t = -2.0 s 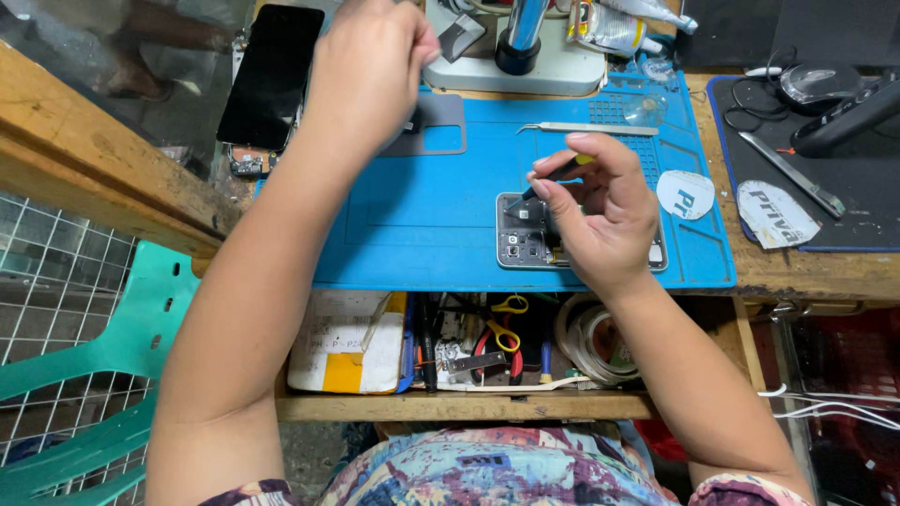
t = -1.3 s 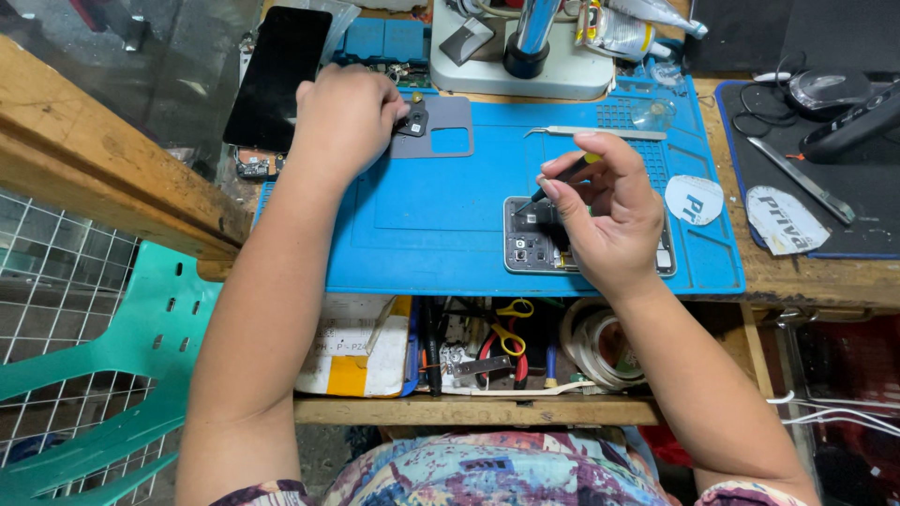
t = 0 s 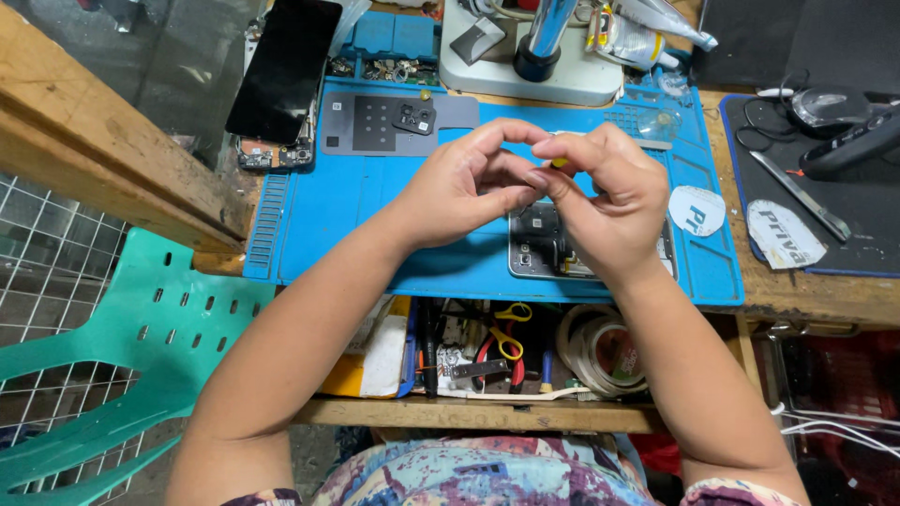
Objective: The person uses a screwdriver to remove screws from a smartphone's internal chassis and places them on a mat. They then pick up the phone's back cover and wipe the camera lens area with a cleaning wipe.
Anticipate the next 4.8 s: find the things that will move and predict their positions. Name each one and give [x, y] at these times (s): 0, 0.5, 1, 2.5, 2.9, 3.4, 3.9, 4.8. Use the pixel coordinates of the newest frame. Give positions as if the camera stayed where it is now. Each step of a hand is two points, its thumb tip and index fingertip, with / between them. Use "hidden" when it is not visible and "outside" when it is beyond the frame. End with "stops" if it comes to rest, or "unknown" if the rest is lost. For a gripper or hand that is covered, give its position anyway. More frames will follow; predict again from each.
black and yellow screwdriver: [550, 170] [550, 177] [550, 179] [563, 205] [553, 208] stops
left hand: [530, 199]/[545, 143] [542, 210]/[557, 135] [547, 207]/[563, 136] [519, 215]/[514, 213] [490, 159]/[491, 159] [427, 116]/[413, 107] [516, 172]/[507, 162] [525, 238]/[562, 127]
right hand: [538, 171]/[543, 146] [528, 186]/[544, 151] [530, 194]/[557, 145] [551, 214]/[582, 159] [543, 213]/[568, 158] [546, 214]/[563, 162] [541, 213]/[564, 159] [522, 218]/[515, 200]

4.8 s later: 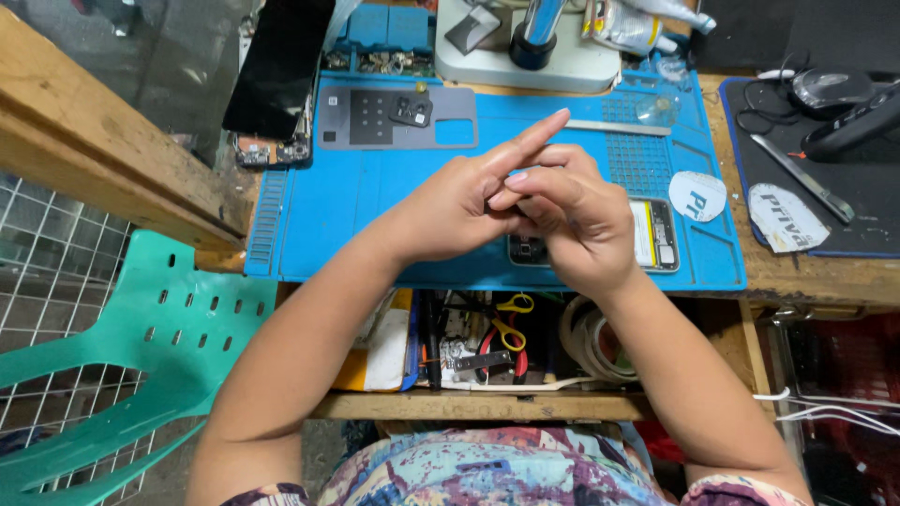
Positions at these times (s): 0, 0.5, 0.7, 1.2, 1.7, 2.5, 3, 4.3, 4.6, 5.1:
black and yellow screwdriver: [555, 187] [556, 186] [553, 186] [546, 186] [549, 191] [534, 204] [552, 197] [568, 196] stops
left hand: [526, 223]/[562, 109] [534, 217]/[557, 116] [545, 223]/[556, 117] [539, 216]/[551, 115] [542, 225]/[557, 125] [511, 237]/[513, 224] [514, 224]/[503, 221] [398, 121]/[383, 112] [398, 115]/[390, 101] [547, 223]/[565, 187]
right hand: [521, 202]/[514, 184] [543, 194]/[545, 162] [517, 218]/[538, 175] [535, 197]/[544, 164] [530, 210]/[541, 169] [540, 212]/[533, 175] [543, 208]/[568, 157] [549, 202]/[580, 160] [549, 199]/[567, 164] [564, 190]/[581, 163]

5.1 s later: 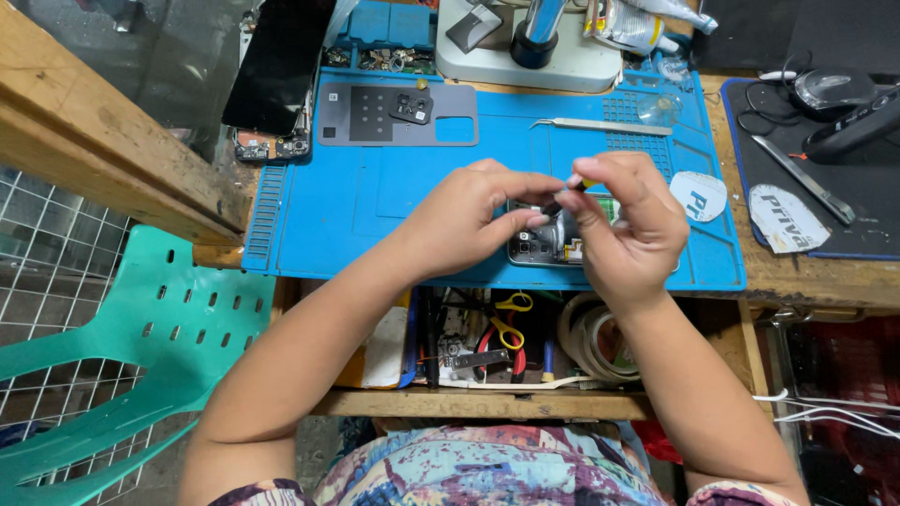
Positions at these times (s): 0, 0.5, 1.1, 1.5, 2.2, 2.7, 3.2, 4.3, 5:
black and yellow screwdriver: [562, 198] [556, 202] [558, 203] [557, 199] [565, 189] [601, 184] [569, 217] [556, 228] [551, 238]
left hand: [543, 223]/[562, 188] [550, 239]/[554, 195] [526, 226]/[529, 213] [516, 216]/[527, 212] [518, 207]/[526, 196] [531, 224]/[529, 211] [389, 105]/[385, 100] [532, 250]/[580, 153] [556, 261]/[571, 152]
right hand: [560, 191]/[577, 163] [539, 203]/[561, 174] [561, 200]/[575, 163] [551, 212]/[566, 160] [558, 200]/[583, 148] [589, 195]/[642, 150] [561, 224]/[597, 169] [556, 241]/[553, 215] [543, 249]/[560, 212]

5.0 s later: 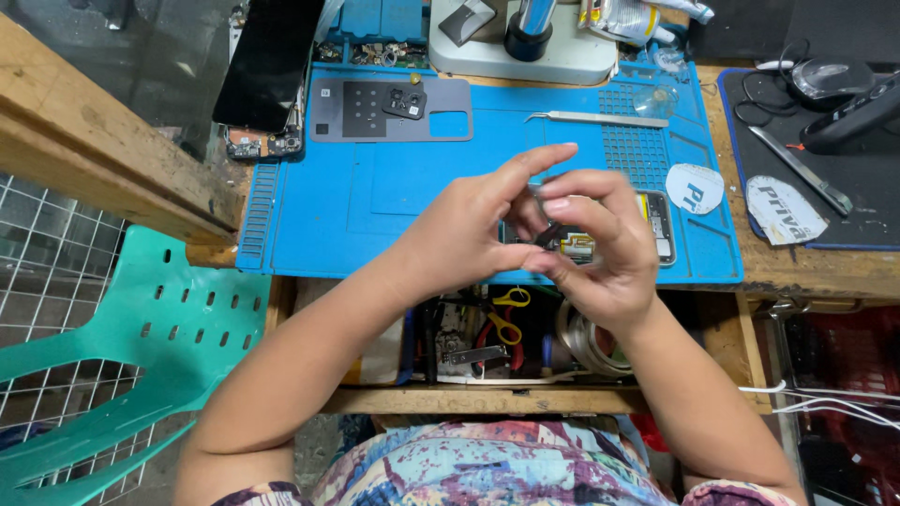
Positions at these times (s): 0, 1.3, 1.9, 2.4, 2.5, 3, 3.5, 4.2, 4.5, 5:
black and yellow screwdriver: [547, 233] [620, 201] [601, 206] [588, 225] [587, 223] [597, 218] [572, 238] [585, 221] stops
left hand: [553, 256]/[567, 146] [524, 247]/[521, 243] [450, 142]/[452, 136] [400, 112]/[396, 117] [394, 113]/[393, 118] [450, 124]/[434, 123] [452, 237]/[449, 227] outside outside outside
right hand: [540, 244]/[556, 206] [587, 218]/[634, 165] [582, 220]/[619, 170] [570, 237]/[599, 197] [570, 236]/[598, 193] [577, 222]/[611, 188] [567, 249]/[588, 218] [569, 232]/[590, 198] [570, 230]/[597, 199] [568, 235]/[600, 198]

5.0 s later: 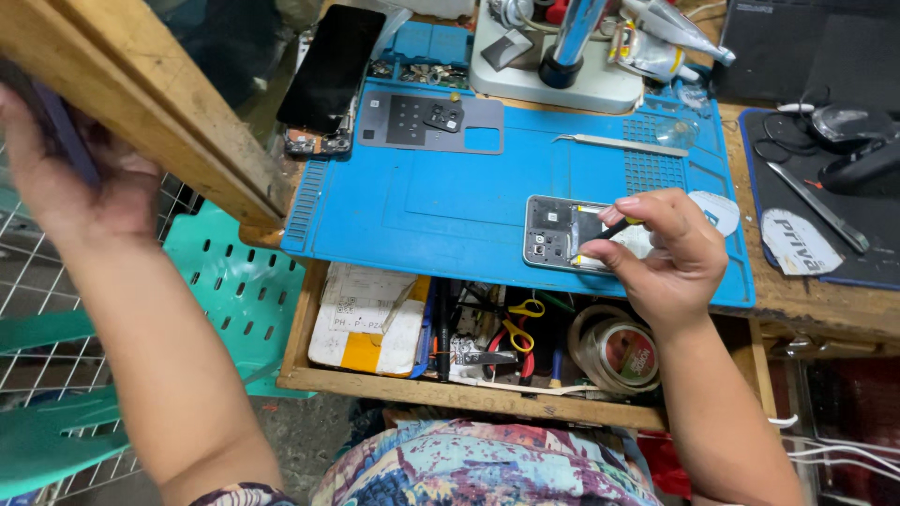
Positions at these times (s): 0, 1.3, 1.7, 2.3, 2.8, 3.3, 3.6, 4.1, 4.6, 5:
black and yellow screwdriver: [609, 233] [617, 219] [617, 215] [619, 152] [621, 146] [624, 140] stops
blue-purple smartphone with back cover: [63, 129] [513, 163] [525, 152] [517, 153] [561, 186] [589, 201] [591, 207] [599, 226] [591, 220] [563, 194]
left hand: [3, 109]/[68, 97] [515, 175]/[497, 130] [529, 146]/[525, 115] [508, 129]/[528, 116] [548, 190]/[564, 129] [581, 215]/[589, 142] [583, 211]/[606, 187] [568, 193]/[622, 207] [552, 171]/[624, 204] [513, 146]/[602, 170]
right hand: [587, 242]/[619, 207] [609, 232]/[628, 181] [605, 240]/[624, 184] [608, 161]/[635, 151] [607, 172]/[651, 94] [602, 207]/[663, 140] [607, 209]/[674, 143] [626, 217]/[656, 157] [641, 192]/[653, 141] [722, 178]/[744, 158]

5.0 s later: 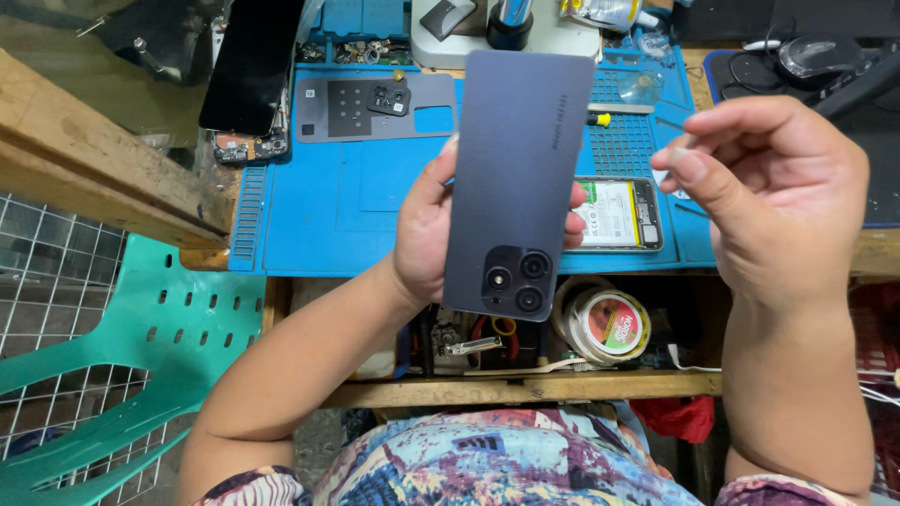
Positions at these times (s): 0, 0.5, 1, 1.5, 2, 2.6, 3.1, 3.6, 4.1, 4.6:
blue-purple smartphone with back cover: [517, 183] [472, 150] [477, 155] [478, 154] [479, 154] [479, 151] [477, 153] [476, 153] [453, 139] [436, 144]
small round white card printed 'Pr': [665, 171] [686, 171] [709, 154] [585, 180] [583, 178] [574, 195] [572, 210] [569, 226] [557, 246] [531, 254]
left hand: [455, 136]/[556, 151] [422, 119]/[515, 105] [426, 119]/[520, 116] [422, 121]/[510, 105] [425, 118]/[512, 106] [422, 121]/[514, 114] [419, 124]/[511, 122] [418, 124]/[513, 122] [390, 119]/[485, 99] [371, 136]/[466, 109]
right hand: [685, 148]/[707, 123] [682, 196]/[708, 147] [671, 169]/[681, 154] [563, 179]/[552, 176] [564, 175]/[553, 177] [555, 200]/[544, 189] [552, 219]/[543, 204] [550, 234]/[540, 216] [544, 246]/[536, 242] [527, 246]/[518, 246]

